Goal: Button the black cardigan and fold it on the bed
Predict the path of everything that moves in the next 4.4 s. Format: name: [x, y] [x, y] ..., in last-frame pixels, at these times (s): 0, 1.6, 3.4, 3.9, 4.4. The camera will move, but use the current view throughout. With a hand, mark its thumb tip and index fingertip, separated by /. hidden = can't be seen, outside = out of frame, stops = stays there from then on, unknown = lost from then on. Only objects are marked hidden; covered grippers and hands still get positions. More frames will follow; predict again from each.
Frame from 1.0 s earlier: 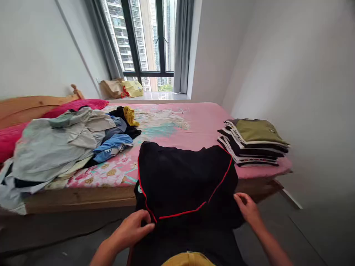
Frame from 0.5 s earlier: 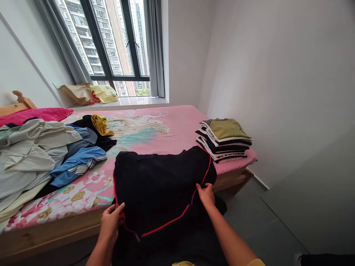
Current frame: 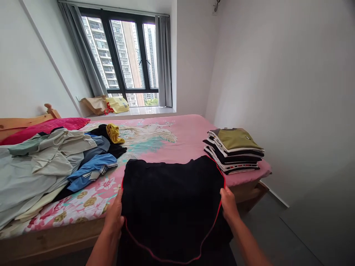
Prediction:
black cardigan with red trim: [172, 207] [170, 213] [170, 218] [160, 171] [181, 192]
left hand: [128, 191]/[130, 189] [172, 243]/[167, 240] outside/[161, 250] [171, 227]/[168, 199] [166, 225]/[182, 224]
right hand: [217, 188]/[212, 182] [189, 170]/[190, 171] [177, 169]/[177, 169] [179, 94]/[177, 94] unknown

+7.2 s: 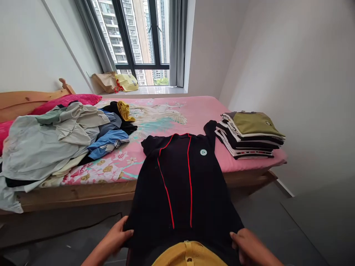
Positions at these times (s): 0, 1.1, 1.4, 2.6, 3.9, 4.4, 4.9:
black cardigan with red trim: [182, 188] [185, 181] [185, 181] hidden hidden hidden [183, 180]
right hand: [228, 228]/[238, 248] [194, 213]/[194, 217] [195, 215]/[194, 215] unknown

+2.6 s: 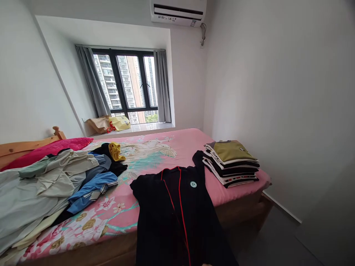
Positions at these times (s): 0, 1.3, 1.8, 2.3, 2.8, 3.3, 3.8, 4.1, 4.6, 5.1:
black cardigan with red trim: hidden hidden hidden [178, 223] [182, 227] [184, 229] [183, 228] [183, 228] [182, 224] [180, 221]

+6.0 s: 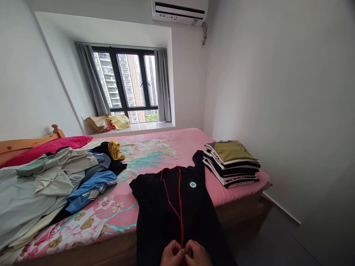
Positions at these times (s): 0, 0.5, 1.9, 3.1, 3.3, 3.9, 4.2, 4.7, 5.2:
black cardigan with red trim: [177, 216] [179, 223] [178, 222] [180, 221] [181, 220] [178, 216] [177, 218] stops
left hand: [186, 248]/[180, 253] [184, 253]/[178, 250] [177, 218]/[182, 209] [179, 222]/[180, 223] [179, 221]/[180, 223] [179, 219]/[179, 220] [180, 218]/[177, 219] [178, 222]/[177, 221] [169, 202]/[171, 201]
right hand: [187, 253]/[187, 256] [186, 249]/[188, 251] [184, 203]/[185, 204] [185, 223]/[184, 224] [184, 222]/[183, 223] [183, 221]/[182, 222] [182, 222]/[182, 223] [182, 218]/[183, 222] [176, 198]/[177, 197]

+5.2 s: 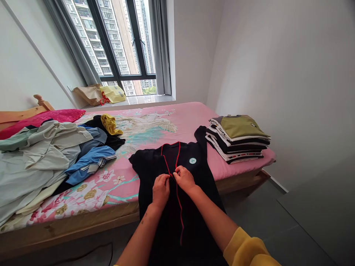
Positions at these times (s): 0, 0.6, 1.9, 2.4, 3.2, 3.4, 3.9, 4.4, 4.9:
black cardigan with red trim: [177, 194] [177, 191] [177, 192] [177, 193] [177, 194] [177, 195] [175, 189] [174, 183] [175, 185]
left hand: [168, 179]/[170, 177] [168, 166]/[163, 167] [172, 178]/[174, 179] [173, 180]/[174, 179] [173, 179]/[171, 180] [176, 179]/[171, 180] [169, 169]/[171, 167] [170, 165]/[170, 166] [172, 165]/[171, 165]
right hand: [175, 174]/[177, 173] [180, 177]/[180, 176] [177, 177]/[176, 178] [176, 179]/[175, 179] [177, 175]/[177, 178] [174, 167]/[174, 169] [175, 167]/[175, 168] [173, 164]/[172, 165] [173, 165]/[172, 166]

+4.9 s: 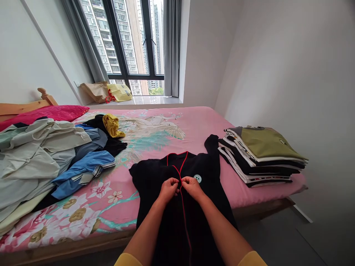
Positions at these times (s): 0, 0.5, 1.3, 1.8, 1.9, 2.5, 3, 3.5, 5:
black cardigan with red trim: [182, 207] [182, 207] [182, 208] [181, 208] [181, 206] [180, 205] [179, 196] [177, 191] [191, 244]
left hand: [181, 183]/[179, 183] [179, 182]/[176, 183] [178, 179]/[177, 183] [138, 168]/[138, 163] [136, 171]/[137, 167] [129, 171]/[131, 170] [145, 164]/[145, 164] [145, 164]/[144, 164] [52, 76]/[61, 87]
right hand: [182, 182]/[180, 183] [181, 183]/[181, 183] [182, 178]/[182, 179] [190, 178]/[189, 179] [190, 179]/[189, 179] [189, 180]/[188, 180] [190, 178]/[188, 179] [197, 155]/[197, 152] [277, 86]/[265, 90]

